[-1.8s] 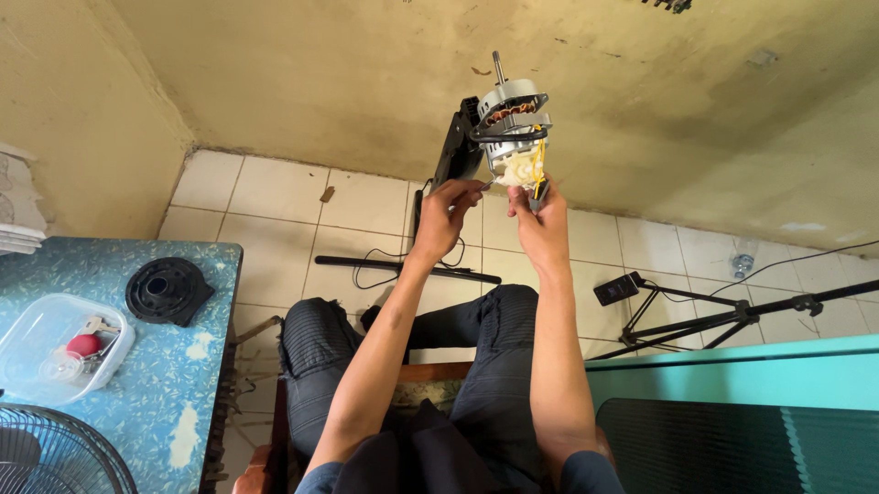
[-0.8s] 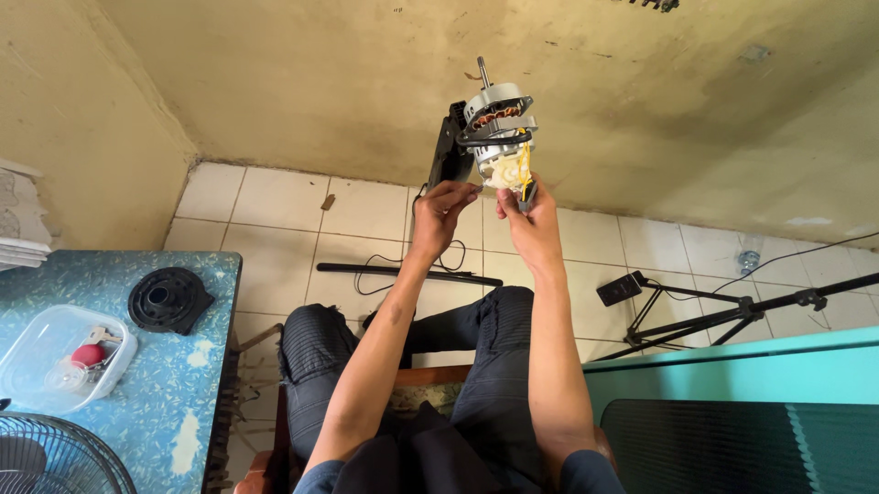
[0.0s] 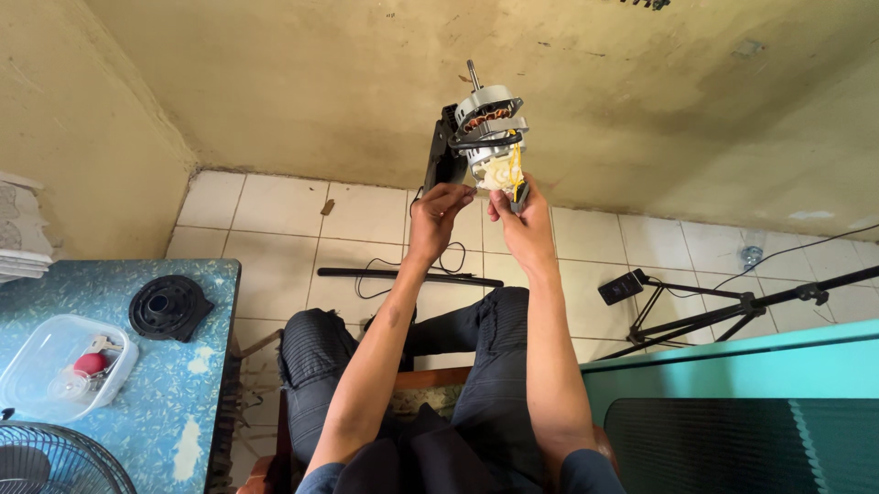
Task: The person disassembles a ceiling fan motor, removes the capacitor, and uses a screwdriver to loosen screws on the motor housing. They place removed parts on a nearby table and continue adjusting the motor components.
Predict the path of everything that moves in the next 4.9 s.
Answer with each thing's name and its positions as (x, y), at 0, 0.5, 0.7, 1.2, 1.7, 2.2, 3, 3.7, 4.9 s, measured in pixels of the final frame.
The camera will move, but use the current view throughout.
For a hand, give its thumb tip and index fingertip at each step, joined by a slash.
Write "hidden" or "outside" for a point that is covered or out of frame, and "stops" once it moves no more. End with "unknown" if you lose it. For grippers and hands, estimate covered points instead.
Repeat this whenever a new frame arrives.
red-handled screwdriver: (464, 193) hidden hidden hidden (448, 230) (454, 216) (455, 211) (454, 211) (449, 216)
left hand: (469, 198)/(469, 190) (464, 201)/(467, 190) (464, 201)/(466, 190) (461, 203)/(465, 190) (467, 210)/(463, 202) (457, 224)/(450, 221) (450, 223)/(439, 216) (455, 216)/(435, 231) (459, 230)/(437, 218)
right hand: (492, 190)/(495, 181) (482, 200)/(487, 182) (472, 196)/(477, 181) (472, 191)/(472, 184) (473, 191)/(475, 183) (481, 190)/(484, 176) (472, 199)/(467, 195) stops

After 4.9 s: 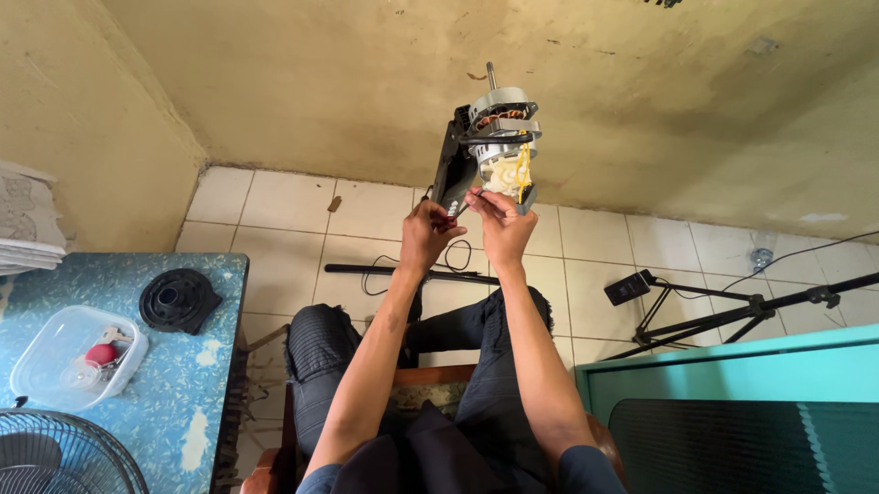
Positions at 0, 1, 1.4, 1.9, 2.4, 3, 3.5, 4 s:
left hand: (465, 228)/(443, 216) (448, 226)/(442, 214) (450, 228)/(434, 218) (447, 225)/(446, 211) (456, 229)/(430, 229) (459, 236)/(443, 211) (445, 225)/(446, 209) (448, 228)/(417, 221)

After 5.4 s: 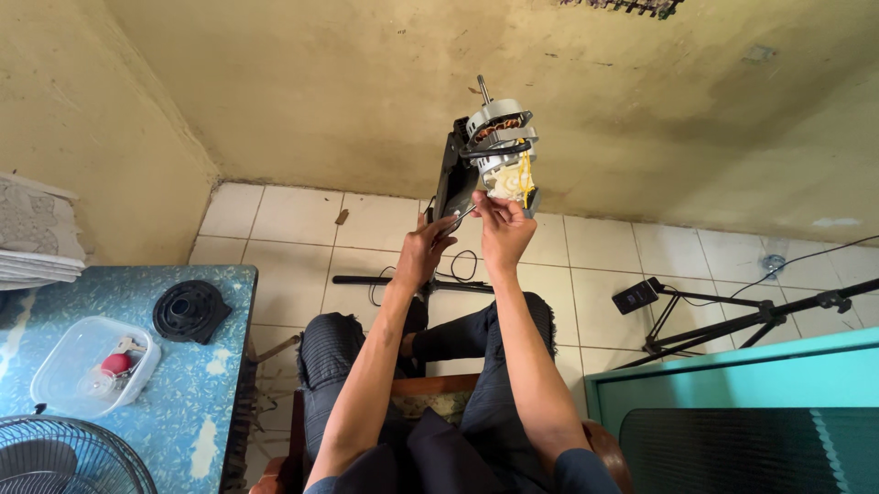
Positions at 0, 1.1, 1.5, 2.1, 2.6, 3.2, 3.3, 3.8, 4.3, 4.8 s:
red-handled screwdriver: (456, 218) (458, 216) (461, 215) (462, 217) (462, 217) (464, 217) (463, 217) (462, 216) (463, 221) (444, 203)
left hand: (454, 240)/(449, 218) (459, 225)/(454, 218) (454, 225)/(462, 216) (461, 225)/(461, 219) (457, 223)/(465, 215) (452, 226)/(463, 215) (451, 228)/(463, 215) (447, 226)/(461, 214) (464, 233)/(468, 226) (444, 214)/(451, 212)

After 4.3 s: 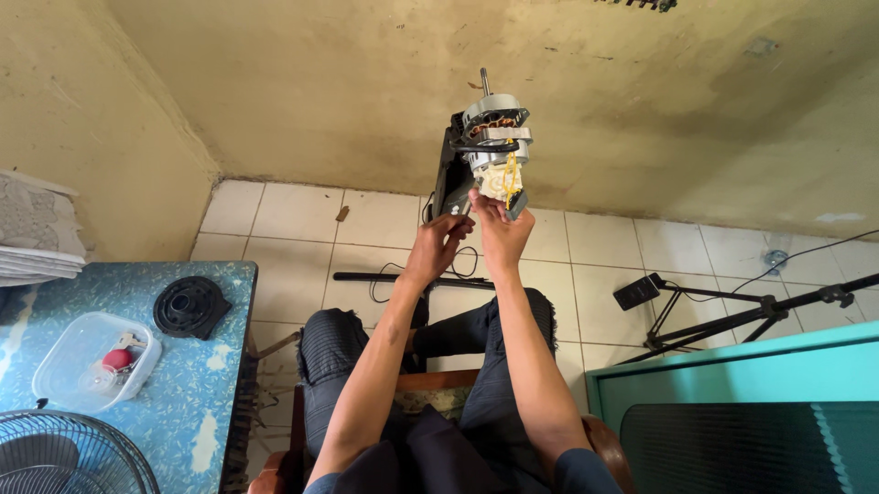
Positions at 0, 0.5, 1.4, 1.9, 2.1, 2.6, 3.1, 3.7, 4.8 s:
red-handled screwdriver: (463, 217) (444, 199) (449, 200) (450, 201) (450, 202) (450, 204) (410, 225) (360, 238) (132, 355)
small metal screw: hidden hidden (476, 189) (480, 193) (480, 194) (477, 201) hidden hidden (171, 319)
left hand: (463, 228)/(468, 222) (444, 209)/(451, 207) (446, 212)/(453, 209) (447, 213)/(453, 211) (448, 214)/(453, 211) (448, 217)/(452, 211) (433, 231)/(430, 223) (377, 242)/(369, 237) (160, 329)/(165, 324)
right hand: (475, 192)/(480, 190) (485, 200)/(481, 190) (489, 199)/(480, 192) (489, 199)/(479, 191) (489, 199)/(479, 194) (480, 199)/(471, 205) (468, 198)/(447, 203) (384, 211)/(371, 203) (171, 315)/(182, 317)

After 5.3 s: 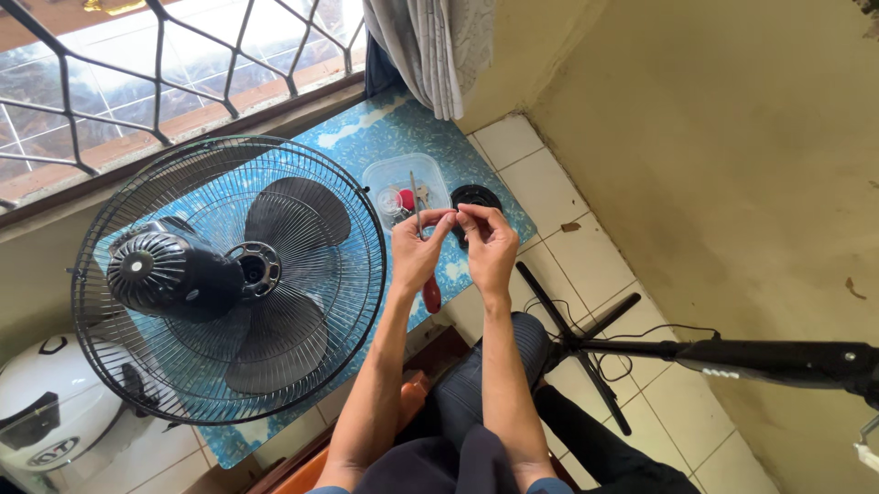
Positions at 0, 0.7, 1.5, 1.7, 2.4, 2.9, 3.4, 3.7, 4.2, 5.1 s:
small metal screw: (456, 210) (449, 209) (451, 211) (452, 211) (445, 206) stops
left hand: (451, 215)/(452, 208) (444, 213)/(447, 208) (446, 212)/(447, 205) (446, 215)/(449, 207) (438, 209)/(440, 203) (436, 209)/(437, 201) (435, 210)/(436, 201) stops
right hand: (459, 214)/(461, 207) (454, 216)/(451, 206) (452, 221)/(457, 212) (455, 217)/(458, 209) (448, 210)/(448, 208) (444, 209)/(442, 202) (444, 207)/(446, 205) (442, 208)/(439, 199) (445, 208)/(444, 200) (446, 209)/(446, 204)

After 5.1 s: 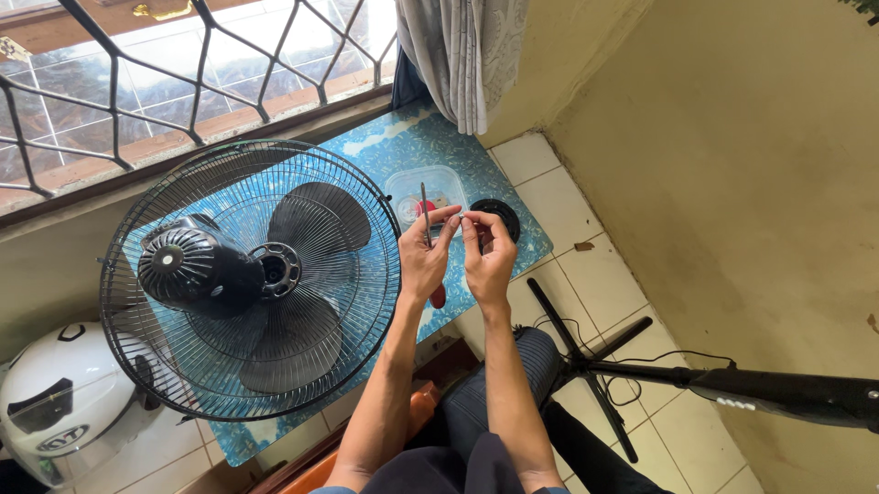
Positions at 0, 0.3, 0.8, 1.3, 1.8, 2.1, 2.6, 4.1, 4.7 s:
red-handled screwdriver: (427, 222) (429, 224) (439, 225) (443, 223) (434, 219) (442, 224) (435, 220) (785, 393) outside
left hand: (454, 218)/(455, 206) (456, 221)/(456, 213) (463, 226)/(463, 222) (462, 225)/(462, 226) (444, 218)/(450, 212) (446, 230)/(452, 227) (442, 220)/(442, 214) (795, 403)/(828, 414) outside
right hand: (465, 221)/(465, 216) (465, 223)/(462, 216) (467, 232)/(467, 222) (469, 230)/(469, 222) (462, 229)/(462, 222) (457, 220)/(459, 215) (458, 216)/(458, 208) (747, 425)/(797, 405) outside

